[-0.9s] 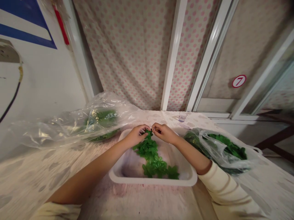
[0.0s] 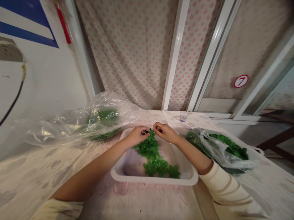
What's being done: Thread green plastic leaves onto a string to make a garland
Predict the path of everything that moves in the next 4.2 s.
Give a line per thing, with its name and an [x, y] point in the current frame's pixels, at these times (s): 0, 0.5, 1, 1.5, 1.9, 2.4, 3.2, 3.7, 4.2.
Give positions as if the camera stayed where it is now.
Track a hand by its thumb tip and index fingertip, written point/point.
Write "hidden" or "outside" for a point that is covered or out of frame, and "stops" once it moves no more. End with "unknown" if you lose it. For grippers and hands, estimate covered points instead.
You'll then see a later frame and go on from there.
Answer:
stack of green plastic leaves: [151, 134] [151, 133] [151, 133] [151, 132] [150, 132] [148, 126] [149, 128] stops
single green plastic leaf: hidden hidden hidden [153, 132] [153, 129] [158, 148] hidden hidden hidden
left hand: [150, 135]/[152, 133] [150, 134]/[150, 135] [151, 135]/[148, 138] [151, 136]/[148, 138] [150, 137]/[149, 139] [148, 130]/[146, 121] stops
right hand: [155, 132]/[154, 131] [155, 131]/[154, 131] [154, 131]/[153, 132] [156, 129]/[156, 130] [157, 126]/[158, 127] [155, 131]/[156, 134] [155, 128]/[150, 123] stops

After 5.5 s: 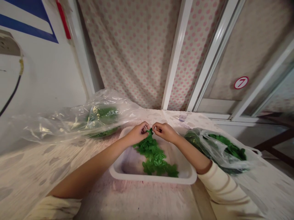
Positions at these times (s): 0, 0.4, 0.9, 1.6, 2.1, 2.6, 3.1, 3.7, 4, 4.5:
stack of green plastic leaves: [150, 132] [150, 134] [151, 134] [150, 134] [150, 134] [149, 130] [144, 122] [148, 126] stops
single green plastic leaf: hidden hidden hidden hidden [152, 132] [153, 126] [156, 140] hidden hidden hidden
left hand: [149, 134]/[149, 130] [148, 134]/[151, 132] [149, 134]/[151, 135] [150, 132]/[147, 136] [150, 132]/[146, 137] [149, 132]/[149, 128] [145, 122]/[144, 116] [148, 127]/[145, 117] stops
right hand: [154, 131]/[152, 131] [154, 132]/[152, 131] [154, 131]/[153, 131] [155, 131]/[153, 131] [155, 130]/[154, 129] [160, 126]/[159, 125] [158, 125]/[157, 128] [157, 126]/[149, 119] stops

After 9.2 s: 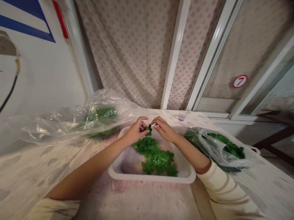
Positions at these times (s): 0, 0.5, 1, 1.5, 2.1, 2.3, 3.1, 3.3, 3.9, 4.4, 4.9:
stack of green plastic leaves: [149, 130] [150, 130] [150, 131] [149, 131] [149, 132] [149, 132] [149, 131] [149, 132] [150, 132] [150, 134] [149, 136]
left hand: [149, 132]/[148, 120] [150, 134]/[151, 122] [150, 134]/[151, 124] [148, 131]/[151, 128] [148, 131]/[151, 129] [148, 131]/[151, 128] [148, 131]/[151, 129] [148, 131]/[151, 129] [148, 132]/[150, 130] stops
right hand: [154, 126]/[151, 126] [155, 130]/[153, 128] [154, 130]/[154, 129] [153, 130]/[153, 130] [153, 130]/[153, 130] [153, 130]/[153, 130] [153, 130]/[153, 130] [153, 130]/[153, 130] [153, 130]/[153, 130] [150, 132]/[151, 132] [151, 132]/[151, 132]

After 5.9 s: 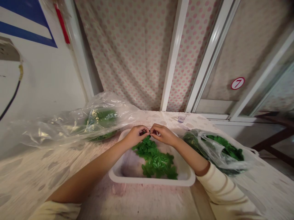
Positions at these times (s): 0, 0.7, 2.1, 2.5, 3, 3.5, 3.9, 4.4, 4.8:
stack of green plastic leaves: [148, 137] [147, 136] [148, 131] [148, 132] [146, 129] [145, 126] [144, 123] [147, 128] [147, 128]
single green plastic leaf: hidden hidden hidden hidden hidden [147, 132] [148, 142] [149, 144] hidden
left hand: [149, 134]/[149, 134] [149, 132]/[149, 134] [149, 131]/[148, 131] [148, 130]/[149, 132] [145, 127]/[147, 127] [144, 128]/[145, 123] [143, 127]/[144, 121] [147, 133]/[145, 122] [147, 133]/[145, 122]
right hand: [151, 135]/[151, 135] [151, 134]/[151, 135] [152, 132]/[152, 133] [152, 133]/[151, 133] [151, 134]/[150, 134] [151, 136]/[149, 137] [150, 141]/[149, 142] [152, 133]/[147, 123] [152, 133]/[147, 123]

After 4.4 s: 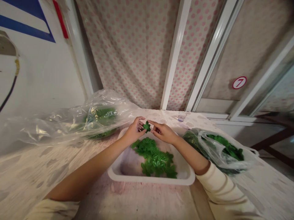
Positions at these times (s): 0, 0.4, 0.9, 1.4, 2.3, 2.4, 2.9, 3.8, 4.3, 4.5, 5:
stack of green plastic leaves: [147, 126] [147, 127] [147, 127] [148, 130] [148, 129] [147, 129] [146, 127] [145, 126] [142, 124] [141, 122] [146, 128]
single green plastic leaf: hidden hidden hidden hidden hidden hidden hidden [146, 129] [145, 131] [145, 133] [147, 144]
left hand: [146, 131]/[145, 120] [146, 131]/[145, 120] [147, 131]/[145, 121] [148, 134]/[148, 123] [146, 132]/[149, 127] [146, 132]/[149, 127] [144, 130]/[146, 125] [143, 126]/[145, 123] [141, 125]/[142, 120] [141, 126]/[142, 119] [145, 130]/[147, 125]
right hand: [152, 132]/[147, 121] [152, 132]/[147, 121] [152, 132]/[147, 125] [152, 131]/[150, 128] [152, 131]/[151, 131] [152, 131]/[151, 131] [152, 132]/[149, 132] [152, 134]/[149, 134] [152, 135]/[149, 136] [152, 137]/[150, 139] [153, 132]/[147, 123]

